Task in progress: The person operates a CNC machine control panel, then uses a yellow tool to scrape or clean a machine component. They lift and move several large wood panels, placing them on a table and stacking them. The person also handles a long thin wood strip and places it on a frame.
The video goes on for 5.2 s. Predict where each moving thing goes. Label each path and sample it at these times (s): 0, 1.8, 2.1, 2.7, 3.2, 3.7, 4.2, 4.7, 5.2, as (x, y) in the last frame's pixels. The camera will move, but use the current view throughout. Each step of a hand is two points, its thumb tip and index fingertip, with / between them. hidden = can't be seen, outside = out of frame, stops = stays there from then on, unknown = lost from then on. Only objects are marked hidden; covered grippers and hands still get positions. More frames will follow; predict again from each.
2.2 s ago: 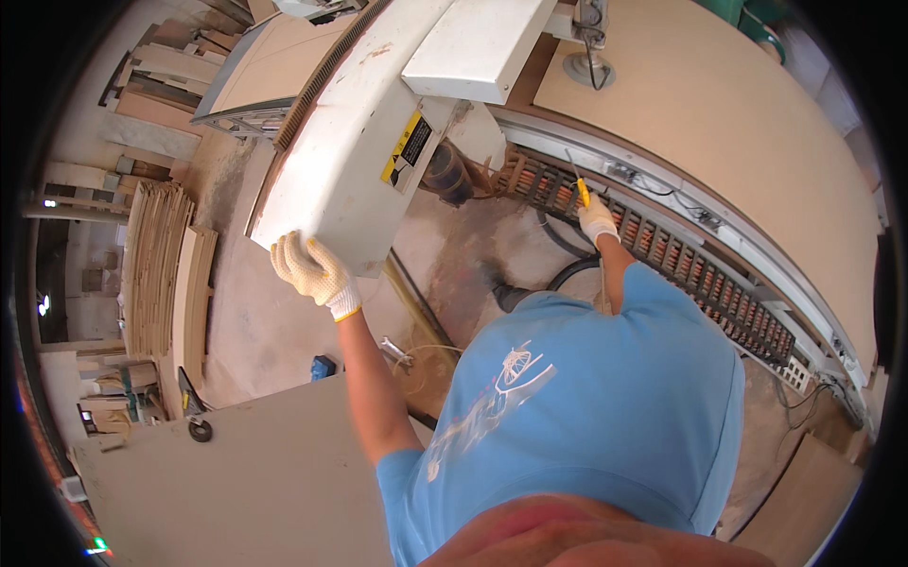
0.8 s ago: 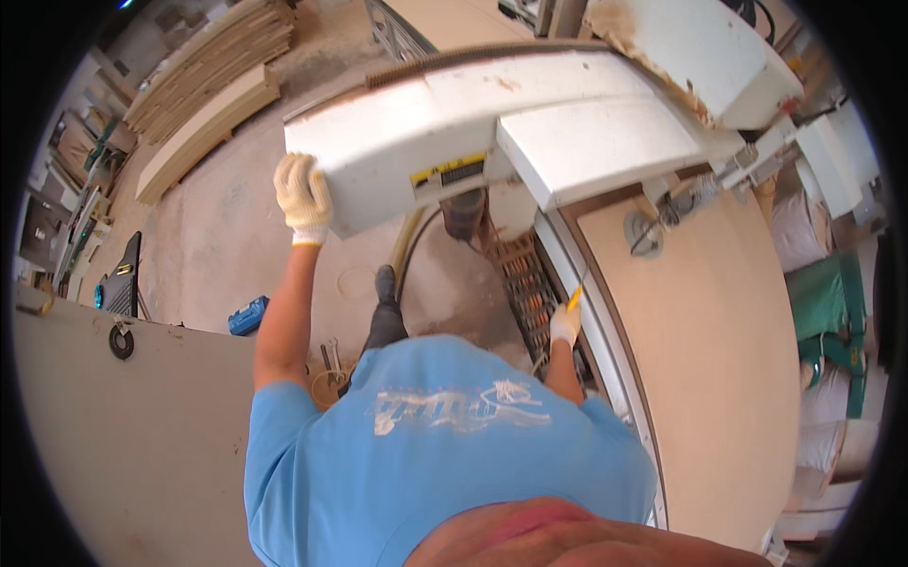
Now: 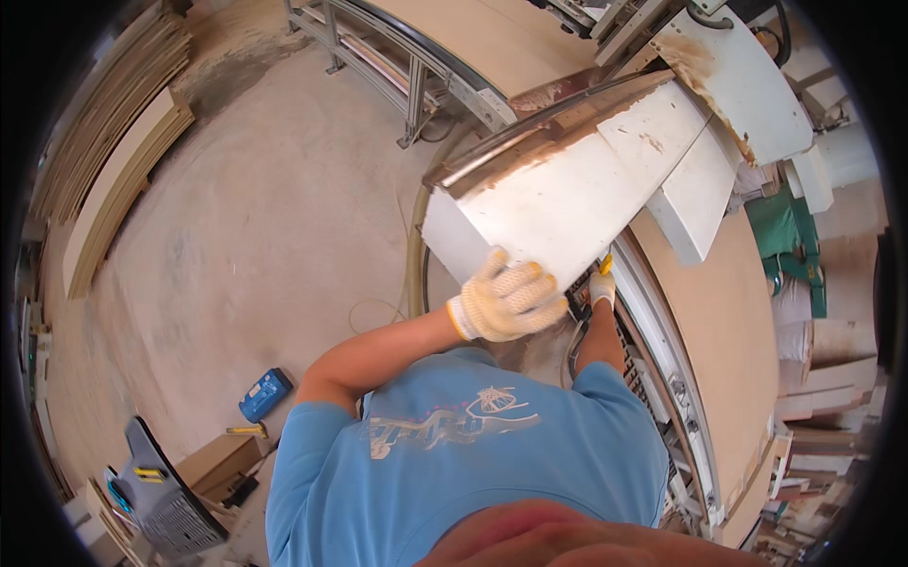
yellow air blow gun: (606, 265) (357, 20) (326, 21) (245, 142) (180, 237) (134, 343) hidden hidden hidden
left hand: (538, 305)/(553, 306) (206, 101)/(209, 106) (257, 59)/(259, 64) (282, 86)/(284, 92) (247, 170)/(255, 173) (272, 201)/(275, 200) (331, 208)/(333, 209) (294, 208)/(291, 209) (195, 338)/(215, 342)
right hand: (594, 271)/(598, 267) (345, 23)/(345, 25) (317, 24)/(317, 27) (240, 139)/(244, 148) (170, 237)/(175, 246) (137, 333)/(146, 338) unknown

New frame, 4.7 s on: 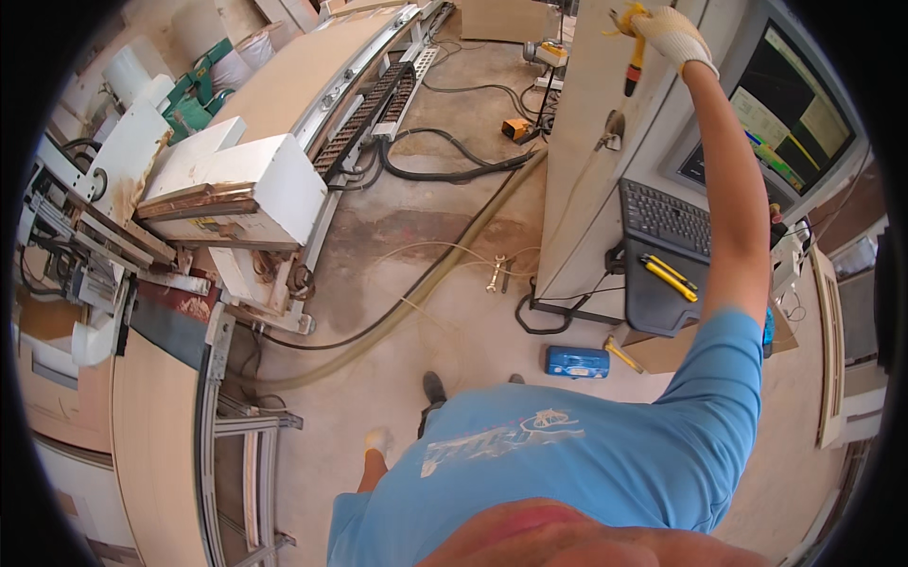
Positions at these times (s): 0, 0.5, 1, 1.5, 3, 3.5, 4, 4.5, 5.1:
yellow air blow gun: (633, 21) (650, 38) stops
long light wood panel: (167, 454) (167, 454) (167, 454) (167, 454) (167, 454) (167, 454) (167, 454) (167, 454) (170, 501)
blue computer mouse: (768, 329) (768, 329) (751, 300) (734, 292) hidden hidden hidden hidden hidden
left hand: (387, 426)/(391, 432) (502, 345)/(493, 337) (637, 325)/(650, 306) (618, 311)/(631, 294) (392, 524)/(392, 521) (369, 540)/(371, 544) (284, 543)/(288, 540) (211, 522)/(222, 537) (216, 546)/(222, 542)
right hand: (632, 17)/(644, 21) (784, 260)/(789, 260) (751, 313)/(762, 297) (738, 308)/(747, 289) (562, 423)/(570, 425) (317, 422)/(328, 421) (205, 381)/(207, 374) (206, 359)/(218, 348) (194, 343)/(214, 340)

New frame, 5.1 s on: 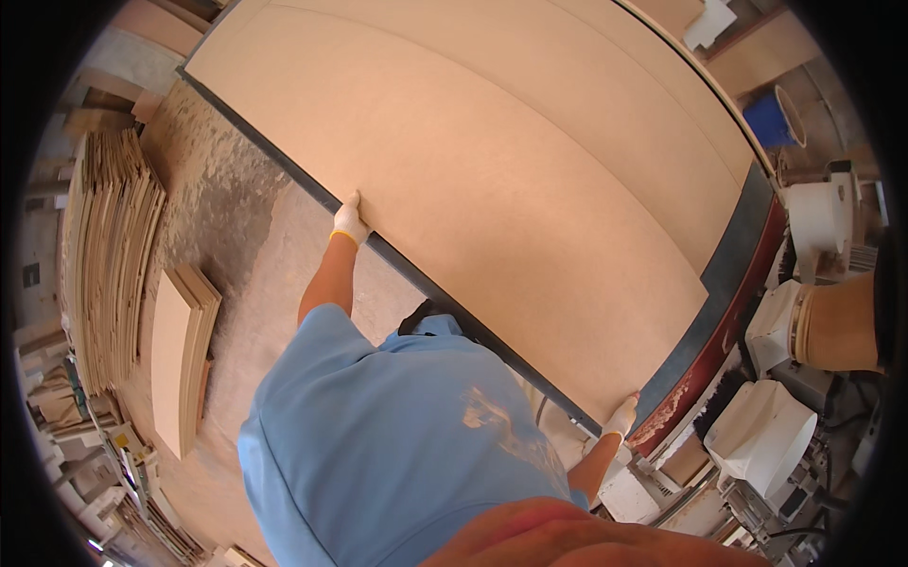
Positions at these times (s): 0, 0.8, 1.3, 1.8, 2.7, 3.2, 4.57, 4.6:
long light wood panel: (454, 206) (428, 259) (407, 219) (344, 225) (203, 289) (179, 340) (161, 395) (160, 394)
left hand: (358, 191)/(366, 195) (341, 265)/(356, 263) (307, 201)/(319, 209) (297, 238)/(318, 237) (228, 288)/(249, 284) (189, 355)/(203, 349) (171, 433)/(179, 431) (171, 433)/(178, 430)
right hand: (637, 392)/(622, 398) (556, 394)/(570, 391) (501, 186)/(516, 190) (459, 257)/(475, 260) (205, 433)/(216, 436) (155, 393)/(169, 391) (127, 360)/(131, 353) (126, 360)/(130, 354)

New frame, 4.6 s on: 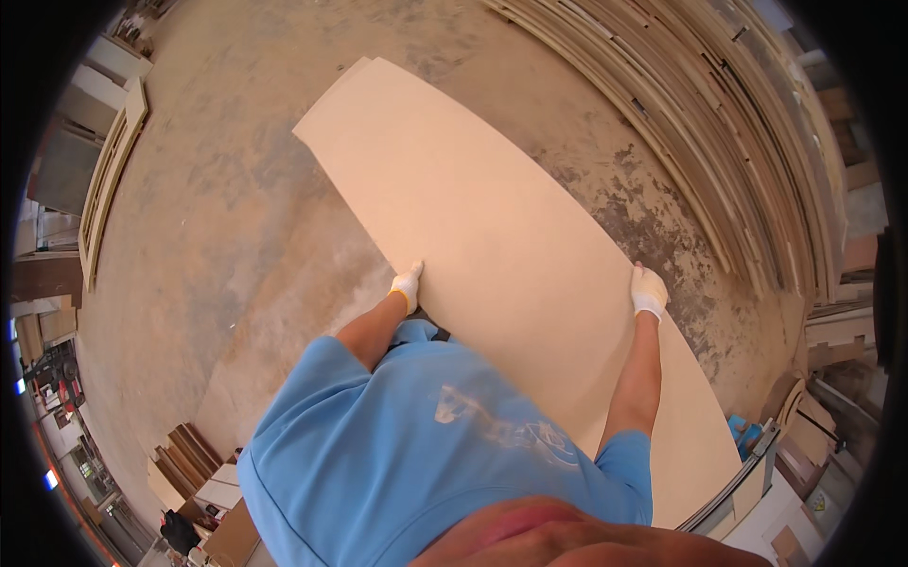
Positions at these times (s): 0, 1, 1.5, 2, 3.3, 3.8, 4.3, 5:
long light wood panel: (518, 269) (573, 307) stops
left hand: (419, 261)/(422, 269) (469, 294)/(458, 284) (522, 314)/(514, 300) (526, 296)/(513, 285) (649, 442)/(650, 438) (680, 468)/(677, 465) (729, 495)/(730, 488) (729, 502)/(735, 494)
right hand: (637, 264)/(638, 275) (474, 439)/(467, 440) (471, 414)/(462, 408) (488, 406)/(479, 400) (591, 505)/(589, 501) (607, 515)/(601, 514) (627, 534)/(622, 531) (627, 533)/(626, 531)

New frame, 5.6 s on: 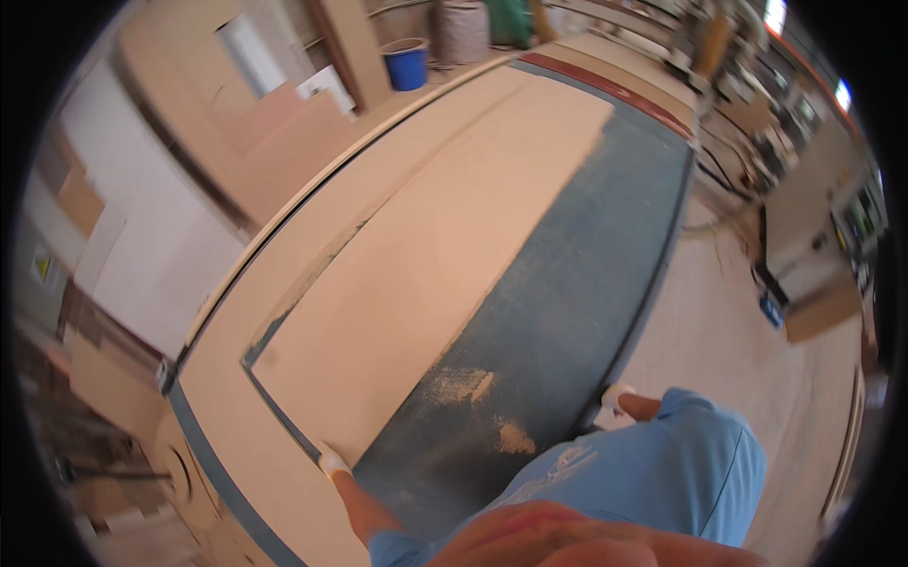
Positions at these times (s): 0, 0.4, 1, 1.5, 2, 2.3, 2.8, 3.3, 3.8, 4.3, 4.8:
long light wood panel: (426, 255) (483, 281) (574, 330) (638, 392) (631, 365) (618, 360) (593, 403) (608, 463) (681, 499) (716, 540) outside
left hand: (314, 437)/(315, 450) (391, 492)/(400, 490) (565, 543)/(561, 530) (618, 541)/(614, 527) (648, 508)/(637, 494) (653, 473)/(644, 460) (643, 448)/(634, 442) (660, 477)/(651, 469) (710, 499)/(703, 493) (737, 516)/(729, 514) (740, 555)/(732, 553)
right hand: (606, 407)/(610, 412) (594, 371)/(596, 370) (622, 355)/(611, 359) (652, 476)/(651, 484) (639, 362)/(630, 358) (589, 286)/(583, 279) (546, 274)/(545, 263) (635, 287)/(626, 271) (691, 369)/(682, 351) (716, 434)/(705, 418) (716, 561)/(703, 553)

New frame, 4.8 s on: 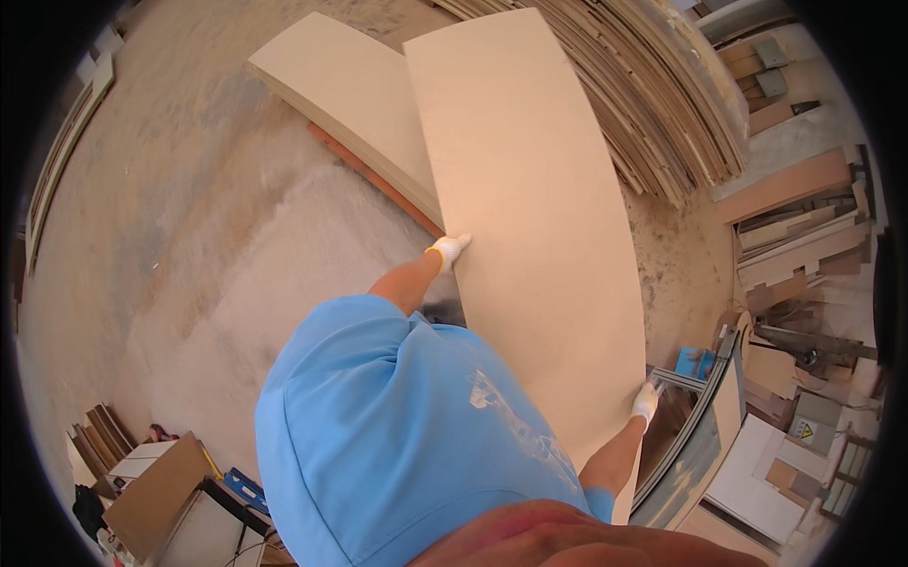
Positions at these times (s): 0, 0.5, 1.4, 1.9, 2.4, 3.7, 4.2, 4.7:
long light wood panel: (532, 248) (471, 176) (415, 111) (440, 157) (472, 152) (475, 167) (475, 167) hidden
left hand: (470, 234)/(470, 240) (389, 173)/(392, 183) (330, 157)/(327, 153) (327, 159)/(330, 176) (348, 134)/(356, 142) (378, 196)/(368, 201) (504, 280)/(502, 276) (599, 400)/(595, 398)
right hand: (650, 378)/(643, 385) (606, 212)/(609, 221) (522, 128)/(531, 136) (450, 258)/(433, 277) (461, 239)/(455, 248) (384, 337)/(378, 337) (424, 418)/(416, 413) (491, 451)/(483, 446)

